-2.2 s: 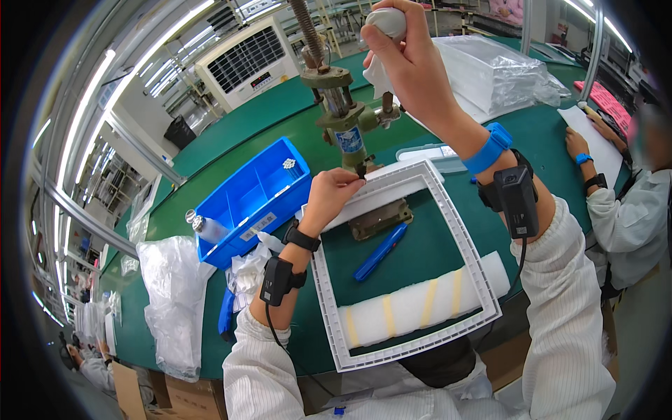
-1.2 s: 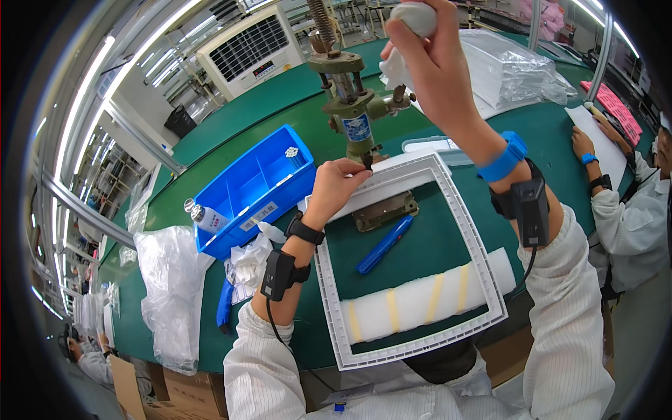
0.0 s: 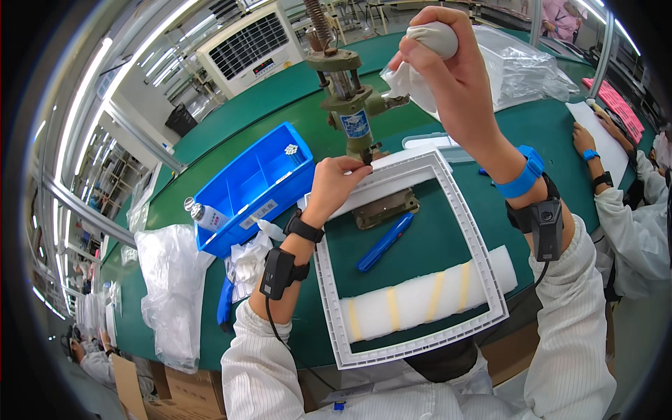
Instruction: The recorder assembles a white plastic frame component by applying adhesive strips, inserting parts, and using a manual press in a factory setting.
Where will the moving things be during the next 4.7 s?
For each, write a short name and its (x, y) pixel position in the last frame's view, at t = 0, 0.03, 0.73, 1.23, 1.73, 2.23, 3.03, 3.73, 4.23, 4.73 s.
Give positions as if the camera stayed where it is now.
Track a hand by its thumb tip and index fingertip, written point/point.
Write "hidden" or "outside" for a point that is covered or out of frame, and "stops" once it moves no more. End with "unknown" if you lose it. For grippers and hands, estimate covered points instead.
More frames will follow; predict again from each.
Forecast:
manual press lever with cloth-wrapped handle: (418, 71) (418, 71) (435, 121) (432, 135) (428, 87) (427, 88) (432, 152) (427, 154) stops
right hand: (408, 48)/(415, 24) (409, 48)/(416, 25) (434, 141)/(455, 119) (443, 145)/(446, 140) (424, 60)/(423, 64) (423, 61)/(423, 64) (449, 175)/(450, 172) (440, 215)/(446, 210) (430, 217)/(436, 212) (434, 214)/(439, 213)

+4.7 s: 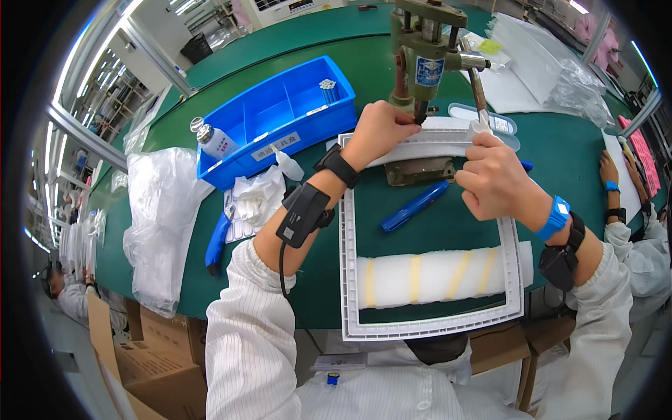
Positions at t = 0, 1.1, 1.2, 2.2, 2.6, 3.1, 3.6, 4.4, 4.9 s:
manual press lever with cloth-wrapped handle: (484, 131) (491, 11) outside outside stops
white plastic frame: (430, 233) (435, 232) (439, 229) (441, 217) (429, 222) (430, 228) (554, 227) (570, 184) (625, 179)
small dark insert piece: hidden (405, 121) (407, 123) (375, 106) (301, 170) (334, 186) (353, 202) hidden hidden
left hand: (419, 129)/(409, 122) (408, 127)/(399, 122) (407, 127)/(402, 124) (379, 112)/(380, 111) (307, 172)/(310, 168) (336, 191)/(339, 189) (350, 207)/(352, 204) (384, 270)/(394, 268) (377, 270)/(391, 269)
right hand: (475, 190)/(481, 189) outside outside (515, 136)/(510, 133) (546, 270)/(539, 264) (513, 283)/(518, 261) (589, 284)/(587, 271) (600, 229)/(607, 227) (296, 169)/(306, 152)

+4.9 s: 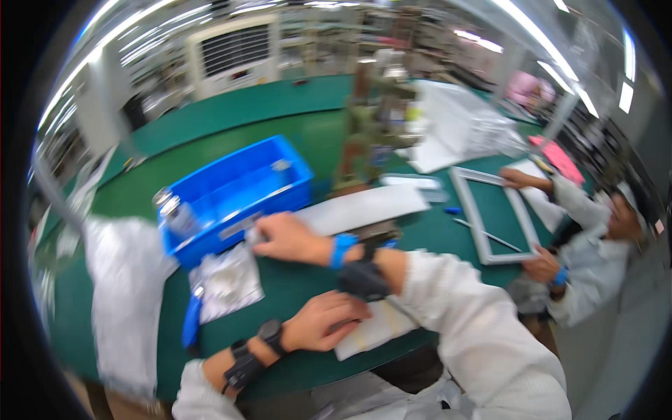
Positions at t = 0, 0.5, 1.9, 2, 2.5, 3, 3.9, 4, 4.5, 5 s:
small dark insert piece: hidden hidden (328, 278) (309, 275) (286, 276) stops
small white glue bottle: (255, 237) (471, 213) (564, 173) stops
foam block with yellow tape: (378, 325) (410, 306) (376, 321) (376, 309) (379, 296) (367, 300) (397, 291) (399, 293) (392, 290) (393, 291)
left hand: (351, 325)/(363, 319) (338, 320)/(355, 314) (321, 284)/(323, 279) (309, 282)/(308, 275) (283, 275)/(281, 267) (146, 388)/(150, 384) unknown
right hand: (255, 250)/(261, 233) (465, 219)/(463, 216) (437, 307)/(435, 269) (441, 298)/(437, 265) (442, 289)/(439, 257) (432, 287)/(428, 256) (431, 293)/(433, 259) (433, 294)/(436, 261) (428, 293)/(430, 261) (428, 294)/(430, 261)

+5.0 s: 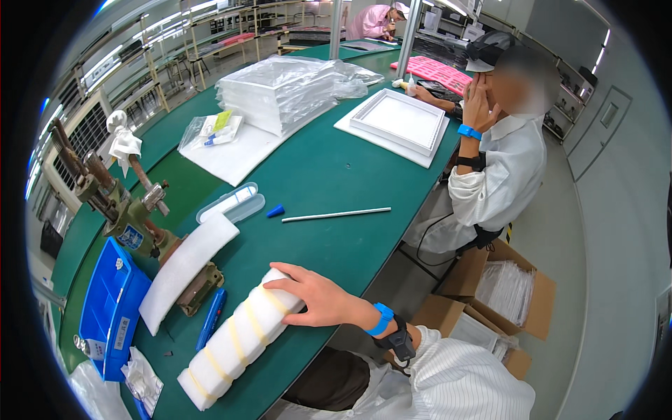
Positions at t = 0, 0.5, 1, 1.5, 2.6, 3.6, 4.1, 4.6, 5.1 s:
white wiping cloth: (142, 376) (142, 376) (142, 376) (142, 376) (142, 376) (321, 206) (252, 271) (252, 271) hidden
foam block with yellow tape: (240, 339) (239, 340) (237, 339) (241, 339) (210, 390) stops
white plastic frame: hidden hidden hidden hidden outside outside outside outside (321, 384)
clear plastic bag: hidden hidden hidden hidden outside outside outside outside (340, 391)
left hand: (160, 382)/(165, 383) (159, 390)/(164, 393) outside unknown
right hand: (289, 319)/(268, 286) (287, 320)/(268, 287) (286, 320)/(267, 287) (288, 316)/(270, 284) (171, 359)/(164, 350) (326, 151)/(327, 155) outside/(252, 407) (291, 406)/(239, 376) (351, 328)/(335, 312)

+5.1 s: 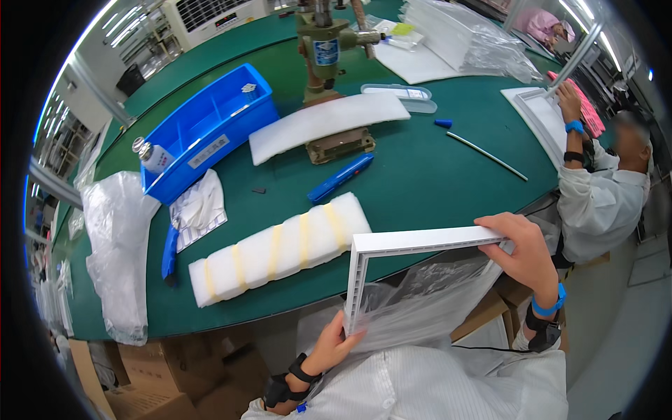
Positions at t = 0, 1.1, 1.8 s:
white plastic frame: (422, 289) (457, 210) (455, 179)
clear plastic bag: (404, 313) (327, 337) (119, 207)
left hand: (365, 333)/(361, 316) (303, 357)/(302, 343) (123, 214)/(120, 215)
right hand: (485, 246)/(483, 224) (514, 183)/(507, 182) (497, 180)/(488, 180)

